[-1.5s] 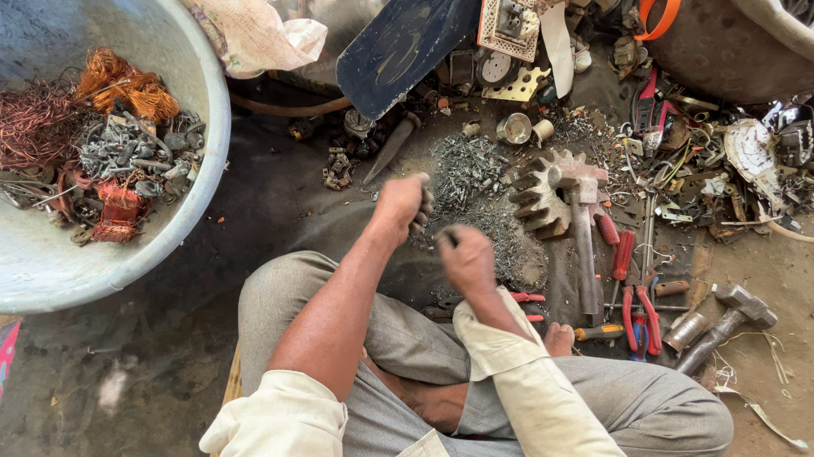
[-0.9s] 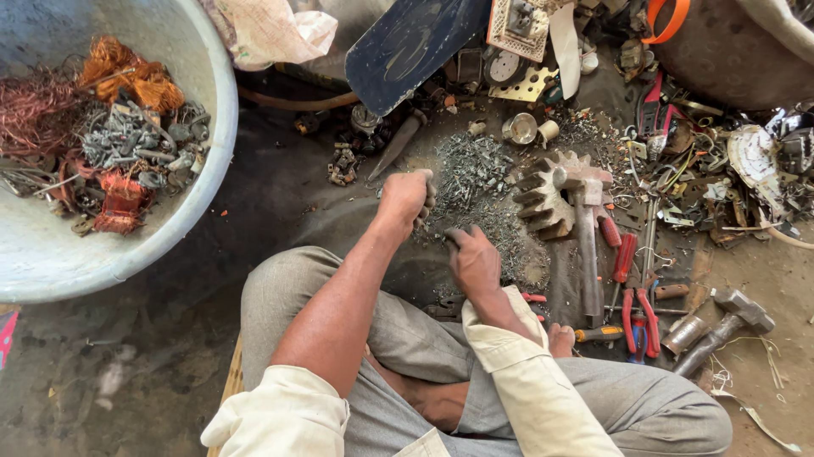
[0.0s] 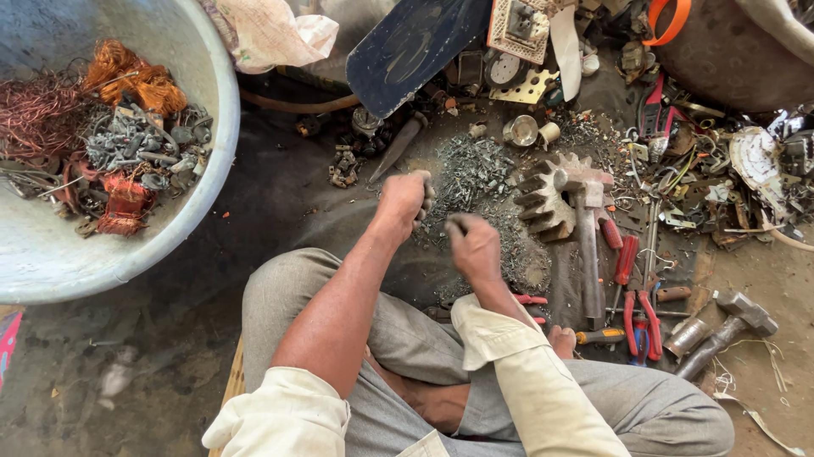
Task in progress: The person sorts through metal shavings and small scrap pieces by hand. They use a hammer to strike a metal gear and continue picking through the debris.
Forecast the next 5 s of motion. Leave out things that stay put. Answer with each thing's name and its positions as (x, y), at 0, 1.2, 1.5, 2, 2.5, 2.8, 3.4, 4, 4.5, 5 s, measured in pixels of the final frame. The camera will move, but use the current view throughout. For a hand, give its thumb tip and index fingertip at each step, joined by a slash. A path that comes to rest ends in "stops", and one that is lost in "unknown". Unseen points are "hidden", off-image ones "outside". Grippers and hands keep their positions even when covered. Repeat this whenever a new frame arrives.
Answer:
right hand: (449, 221)/(450, 215) (430, 228)/(434, 223) (429, 230)/(433, 222) (444, 217)/(450, 207) (431, 212)/(437, 204) (432, 212)/(433, 201) (446, 201)/(446, 200) (446, 192)/(445, 188) (441, 217)/(447, 214) (443, 217)/(443, 213)

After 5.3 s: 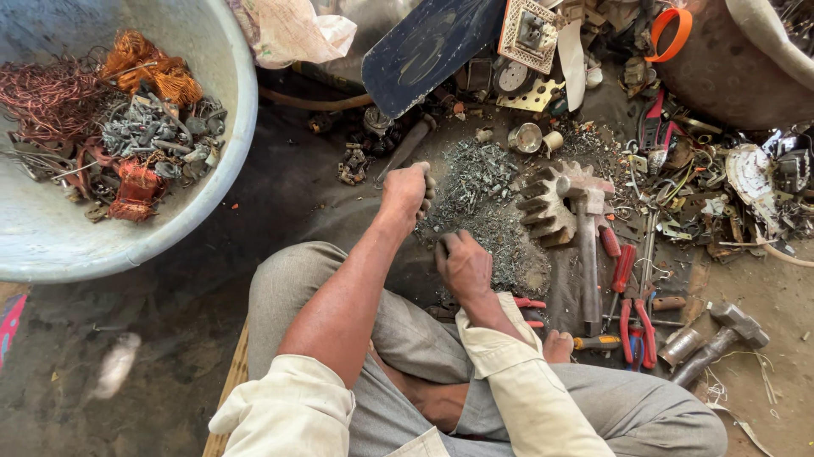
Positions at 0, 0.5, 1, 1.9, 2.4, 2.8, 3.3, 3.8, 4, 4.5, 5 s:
handful of small grey metal pieces: hidden hidden hidden hidden hidden hidden hidden hidden hidden (422, 241) (419, 201)
left hand: (426, 165)/(431, 185) (415, 159)/(421, 174) (407, 149)/(414, 163) (414, 142)/(419, 171) (410, 135)/(424, 155) (394, 122)/(401, 154) (401, 119)/(405, 152) (399, 120)/(408, 152) (395, 130)/(405, 157) (417, 204)/(430, 222) (416, 164)/(427, 185)
right hand: (439, 242)/(444, 240) (432, 216)/(437, 211) (420, 233)/(430, 229) (418, 239)/(416, 222) (458, 266)/(462, 253) (436, 244)/(439, 227) (428, 248)/(429, 226) (480, 230)/(483, 210) (517, 221)/(514, 208) (498, 215)/(491, 213) (454, 229)/(460, 231)

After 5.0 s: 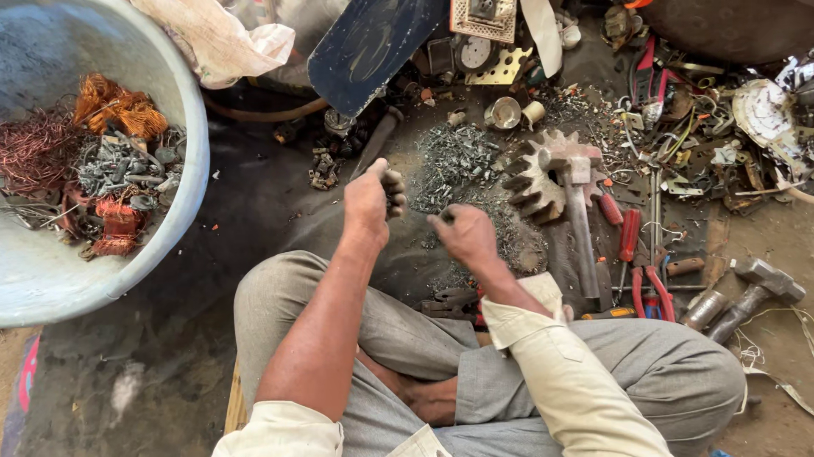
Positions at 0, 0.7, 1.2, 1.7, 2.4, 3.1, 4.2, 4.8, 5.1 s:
right hand: (434, 219)/(442, 221) (456, 212)/(456, 208) (445, 206)/(447, 200) (454, 188)/(452, 179) (436, 190)/(436, 187) (434, 199)/(435, 192) (426, 185)/(424, 179) (424, 205)/(428, 198) (432, 190)/(432, 189)

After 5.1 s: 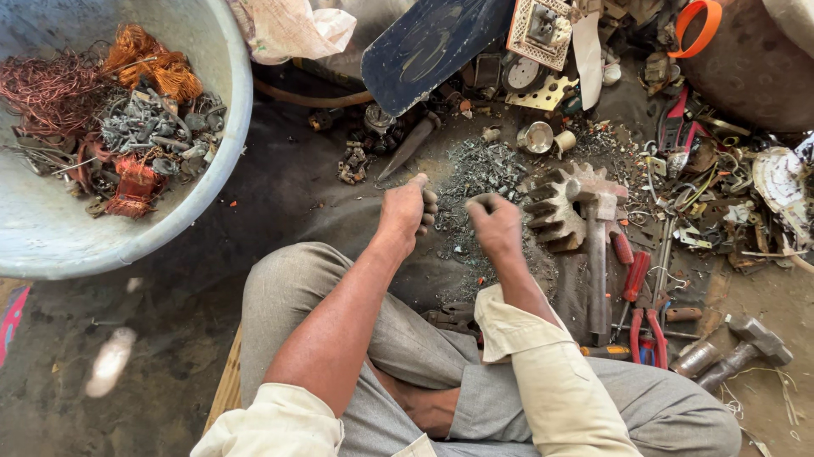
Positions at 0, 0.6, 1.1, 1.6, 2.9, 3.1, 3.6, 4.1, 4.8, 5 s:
handful of small grey metal pieces: hidden hidden hidden (422, 216) (424, 218) (421, 219) (406, 200) (412, 204) stops
left hand: (422, 175)/(432, 201) (423, 177)/(432, 201) (423, 176)/(434, 200) (425, 177)/(434, 201) (422, 181)/(434, 204) (419, 176)/(436, 201) (378, 157)/(411, 178) (389, 160)/(419, 184) (396, 163)/(426, 190) (401, 164)/(426, 189)
right hand: (469, 204)/(467, 203) (467, 209)/(466, 208) (473, 202)/(472, 203) (461, 212)/(463, 209) (469, 205)/(465, 196) (472, 207)/(470, 201) (440, 236)/(439, 225) (445, 220)/(453, 216) (469, 210)/(470, 207) (445, 209)/(445, 195)

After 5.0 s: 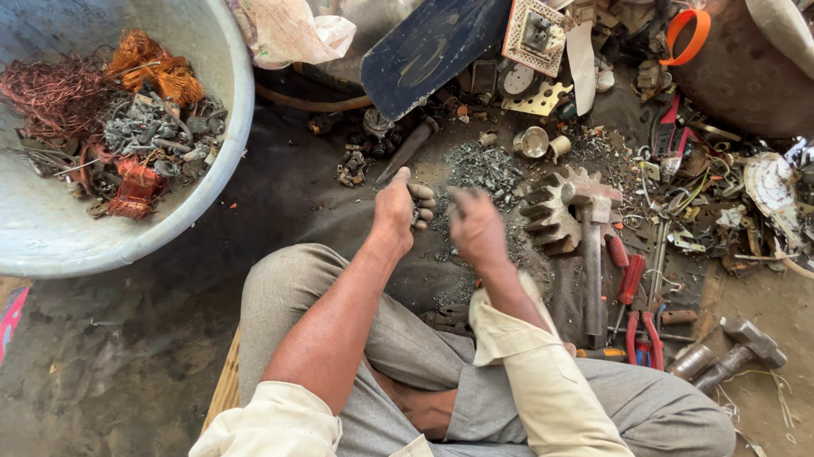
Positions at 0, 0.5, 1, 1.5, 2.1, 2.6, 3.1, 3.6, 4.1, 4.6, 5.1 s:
handful of small grey metal pieces: (415, 209) (416, 208) (417, 209) (417, 211) (425, 220) (426, 223) (418, 213) (418, 213) (426, 222) (421, 215) (423, 214)
left hand: (402, 167)/(427, 192) (401, 165)/(424, 191) (404, 166)/(428, 192) (403, 167)/(428, 195) (418, 177)/(437, 205) (424, 181)/(438, 209) (411, 171)/(429, 197) (408, 170)/(426, 196) (424, 180)/(438, 208) (415, 173)/(431, 200) (397, 167)/(442, 192)
right hand: (445, 212)/(445, 199) (462, 241)/(462, 227) (478, 242)/(483, 237) (498, 235)/(494, 228) (495, 230)/(497, 218) (488, 225)/(488, 222) (477, 255)/(472, 252) (477, 243)/(478, 241) (473, 209)/(475, 193) (477, 213)/(472, 202) (465, 218)/(465, 210)

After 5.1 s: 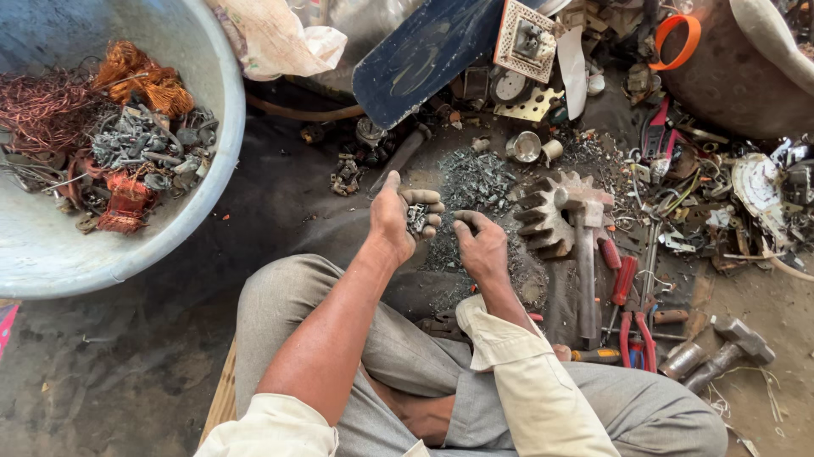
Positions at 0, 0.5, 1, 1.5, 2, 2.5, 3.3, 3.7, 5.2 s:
left hand: (389, 172)/(434, 196) (404, 165)/(417, 196) (63, 105)/(136, 119) (432, 201)/(431, 201) (436, 180)/(427, 192) (421, 191)/(424, 211) (431, 195)/(436, 218) (412, 176)/(413, 199) (423, 181)/(422, 199)
right hand: (457, 221)/(457, 213) (470, 248)/(469, 238) (483, 287)/(483, 275) (480, 274)/(479, 265) (462, 244)/(467, 238) (438, 229)/(444, 220) (466, 225)/(459, 213) (469, 282)/(466, 269) (510, 220)/(523, 186)

